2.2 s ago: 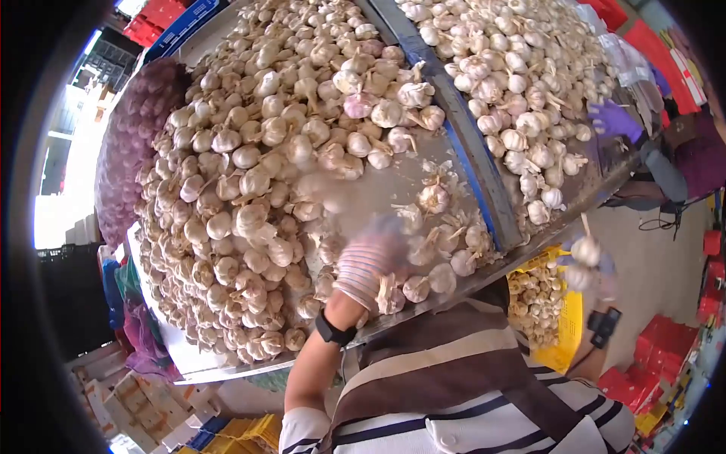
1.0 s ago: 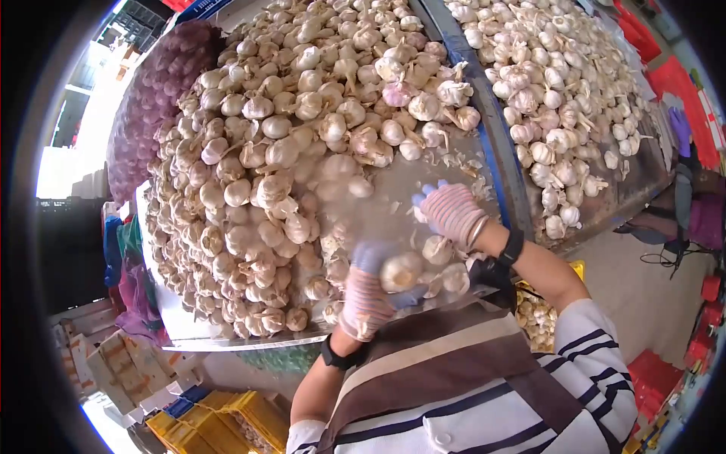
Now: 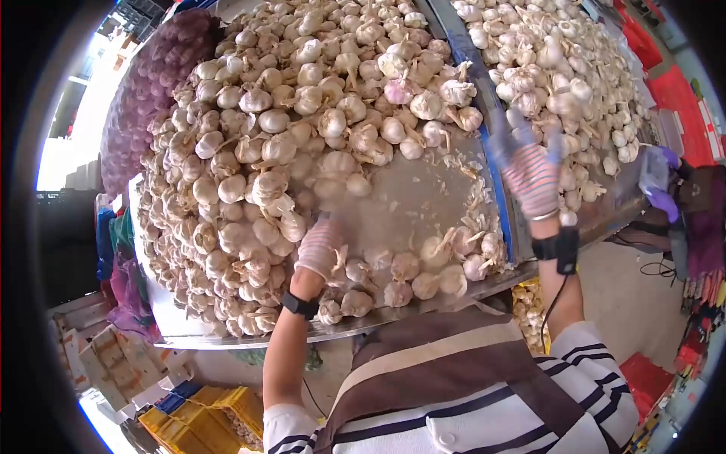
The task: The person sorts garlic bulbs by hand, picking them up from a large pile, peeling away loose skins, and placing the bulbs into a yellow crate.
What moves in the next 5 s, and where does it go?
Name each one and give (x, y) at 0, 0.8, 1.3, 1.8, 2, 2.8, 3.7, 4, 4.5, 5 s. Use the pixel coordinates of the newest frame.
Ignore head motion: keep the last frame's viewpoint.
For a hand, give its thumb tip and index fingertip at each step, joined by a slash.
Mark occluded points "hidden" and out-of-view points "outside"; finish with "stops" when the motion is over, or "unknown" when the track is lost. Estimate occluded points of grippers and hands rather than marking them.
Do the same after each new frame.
white garlic bulb: hidden hidden hidden (414, 251) (407, 257) (513, 212) (606, 116) hidden hidden hidden
pinkish garlic bulb: hidden (457, 282) (457, 282) (477, 273) (484, 269) (525, 248) (582, 139) hidden hidden hidden
white garlic bulb: hidden hidden hidden hidden hidden hidden (472, 269) (494, 261) hidden hidden
small garlic bulb: hidden hidden hidden hidden hidden hidden hidden hidden (496, 242) (482, 214)
left hand: (342, 239)/(342, 212) (444, 255)/(445, 242) (439, 254)/(441, 241) (401, 240)/(423, 227) (396, 249)/(414, 228) (462, 283)/(469, 267) (460, 245)/(485, 246) (497, 283)/(501, 238) (485, 283)/(498, 275) (381, 252)/(383, 251)
right hand: (554, 131)/(515, 114) (514, 285)/(505, 233) (465, 242)/(459, 225) (432, 270)/(423, 259) (433, 295)/(424, 282) (547, 205)/(489, 199) (599, 112)/(602, 103) (581, 194)/(552, 183) (556, 286)/(563, 265) (473, 231)/(474, 209)

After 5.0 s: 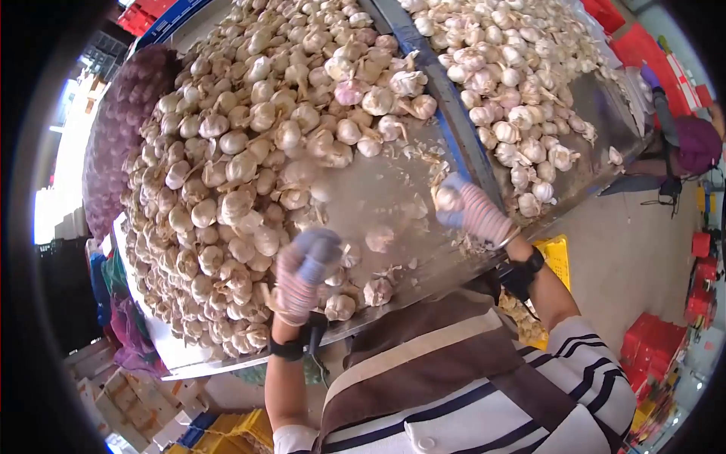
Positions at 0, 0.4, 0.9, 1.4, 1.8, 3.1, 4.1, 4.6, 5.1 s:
pinkish garlic bulb: (380, 238) (389, 233) (402, 226) (511, 106) hidden hidden hidden hidden hidden
white garlic bulb: hidden hidden (343, 249) (481, 120) hidden hidden hidden hidden hidden
handful of garlic bulbs: hidden hidden hidden (326, 311) (326, 311) (385, 212) hidden hidden hidden
pale garlic bulb: (378, 292) (378, 292) (378, 292) (378, 292) (378, 292) (378, 292) (425, 187) hidden hidden
left hand: (342, 251)/(346, 250) (354, 254)/(356, 241) (346, 272)/(341, 223) (306, 288)/(300, 262) (294, 283)/(296, 274) (359, 281)/(332, 236) (371, 249)/(381, 256) (312, 108)/(299, 94) (368, 246)/(365, 222)
right hand: (441, 217)/(439, 195) (384, 250)/(378, 229) (430, 203)/(371, 227) (518, 127)/(513, 100) (358, 257)/(340, 252) (416, 197)/(381, 187) (417, 200)/(413, 162) (344, 62)/(350, 46) (384, 215)/(374, 173)

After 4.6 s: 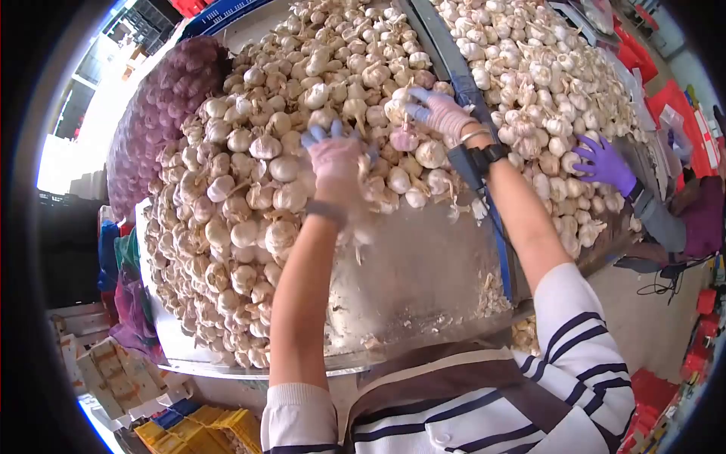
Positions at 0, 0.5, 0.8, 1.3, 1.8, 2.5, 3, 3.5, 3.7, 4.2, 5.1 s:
white garlic bulb: hidden (393, 131) (390, 128) (432, 165) (418, 221) hidden hidden hidden hidden hidden hidden
garlic bulb with brown root: hidden hidden hidden hidden (386, 296) (420, 299) hidden hidden hidden hidden hidden
stemmed garlic bulb: hidden hidden hidden hidden hidden (421, 236) (407, 241) (393, 247) (401, 268) (446, 267) hidden
left hand: (368, 151)/(357, 133) (402, 292)/(402, 269) (392, 263)/(382, 241) (407, 249)/(402, 222) (410, 320)/(400, 272) (457, 331)/(462, 322) (427, 242)/(423, 233) (377, 227)/(393, 227) (376, 242)/(400, 246) (416, 265)/(415, 266) (392, 251)/(403, 253)
right hand: (406, 110)/(412, 92) (425, 271)/(421, 228) (392, 150)/(391, 125) (419, 155)/(413, 154) (428, 231)/(420, 202) (428, 311)/(414, 289) (496, 178)/(501, 152) (453, 246)/(448, 237) (448, 276)/(447, 259) (502, 244)/(461, 227) (481, 286)/(478, 268)

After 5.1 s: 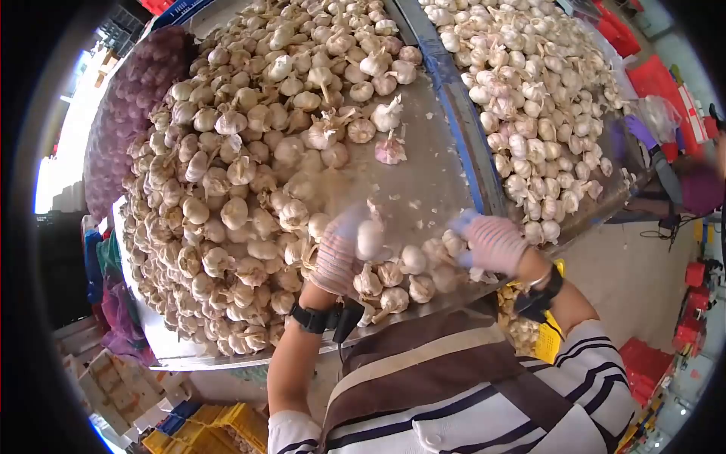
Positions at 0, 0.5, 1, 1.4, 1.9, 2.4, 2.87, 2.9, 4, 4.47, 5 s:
white garlic bulb: (370, 238) (385, 246) (522, 126) hidden hidden hidden hidden hidden hidden hidden hidden
white garlic bulb: (455, 242) (448, 243) (542, 155) hidden hidden hidden hidden hidden hidden hidden hidden
ragged garlic bulb: hidden hidden (454, 219) (445, 216) (449, 225) (456, 239) (499, 248) (503, 251) hidden hidden hidden
white garlic bulb: hidden hidden hidden hidden hidden hidden hidden hidden (385, 269) (349, 253) (537, 119)
pinkish garlic bulb: hidden hidden hidden hidden hidden hidden hidden hidden hidden (391, 233) (547, 162)
left hand: (360, 213)/(373, 217) (390, 259)/(382, 215) (432, 264)/(433, 226) (423, 259)/(424, 246) (361, 249)/(400, 245) (386, 289)/(390, 251) (487, 278)/(486, 243) (489, 287)/(490, 249) (363, 243)/(407, 262) (322, 249)/(350, 247) (359, 282)/(351, 265)
right hand: (460, 248)/(455, 229) (462, 266)/(435, 229) (571, 154)/(528, 129) (444, 221)/(444, 206) (447, 263)/(437, 249) (472, 245)/(434, 222) (480, 273)/(467, 234) (489, 276)/(477, 242) (438, 249)/(424, 230) (392, 252)/(388, 238) (570, 165)/(520, 129)

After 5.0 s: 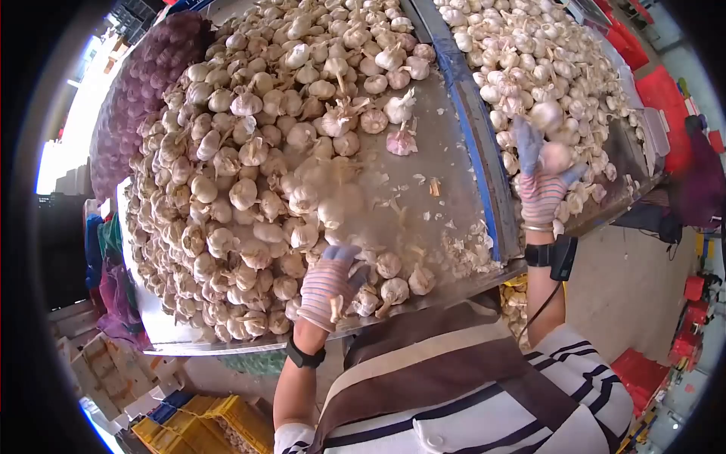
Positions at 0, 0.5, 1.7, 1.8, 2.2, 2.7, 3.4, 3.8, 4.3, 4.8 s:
handful of garlic bulbs: hidden (360, 274) (444, 201) (527, 147) hidden hidden hidden hidden hidden hidden
pair of garlic bulbs: hidden hidden hidden hidden hidden hidden hidden (368, 271) (436, 235) (422, 225)
left hand: (365, 267)/(358, 250) (371, 287)/(366, 257) (368, 295)/(354, 261) (332, 275)/(326, 257) (336, 276)/(330, 262) (402, 288)/(374, 239) (334, 272)/(327, 250) (340, 262)/(387, 269) (394, 331)/(401, 287) (393, 334)/(394, 277)
right hand: (576, 160)/(529, 124) (398, 270)/(384, 254) (477, 196)/(444, 175) (545, 160)/(498, 130) (343, 257)/(330, 246) (400, 272)/(377, 253) (497, 271)/(483, 239) (389, 304)/(370, 243) (452, 201)/(413, 220) (444, 202)/(419, 198)

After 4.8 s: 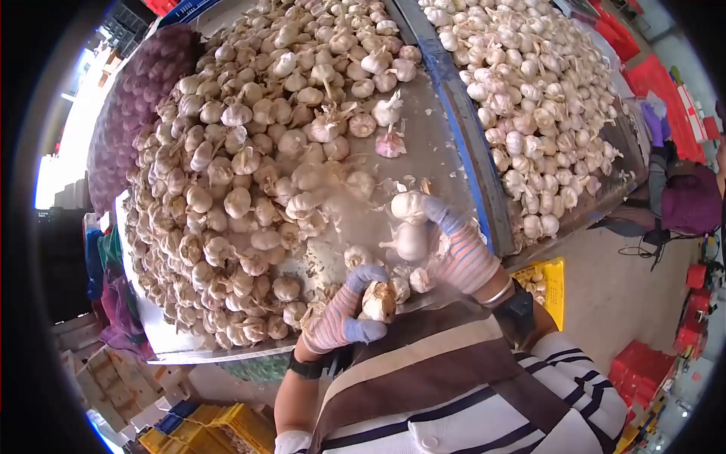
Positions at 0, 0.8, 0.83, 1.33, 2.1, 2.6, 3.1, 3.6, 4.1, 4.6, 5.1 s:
browned garlic bulb: (378, 301) (409, 242) (412, 244) (526, 277) hidden hidden hidden hidden hidden hidden hidden
white garlic bulb: hidden hidden hidden hidden (334, 288) (326, 292) (460, 153) hidden hidden hidden hidden
small garlic bulb: hidden hidden hidden hidden (423, 252) (376, 237) (490, 180) hidden hidden hidden hidden
stemmed garlic bulb: hidden hidden hidden hidden hidden (341, 261) (357, 259) (371, 256) (379, 255) hidden hidden
left hand: (384, 334)/(384, 278) (334, 304)/(338, 281) (332, 304)/(337, 282) (372, 301)/(375, 268) (357, 311)/(346, 267) (358, 305)/(329, 271) (359, 272)/(351, 240) (348, 231)/(383, 246) (395, 261)/(402, 248) (301, 206)/(272, 177) (371, 258)/(347, 219)
right hand: (430, 201)/(406, 198) (403, 219)/(385, 231) (406, 221)/(384, 232) (547, 272)/(529, 279) (418, 277)/(408, 262) (386, 250)/(370, 232) (520, 155)/(473, 142) (383, 274)/(372, 223) (387, 280)/(374, 236) (476, 110)/(474, 97) (384, 214)/(378, 197)

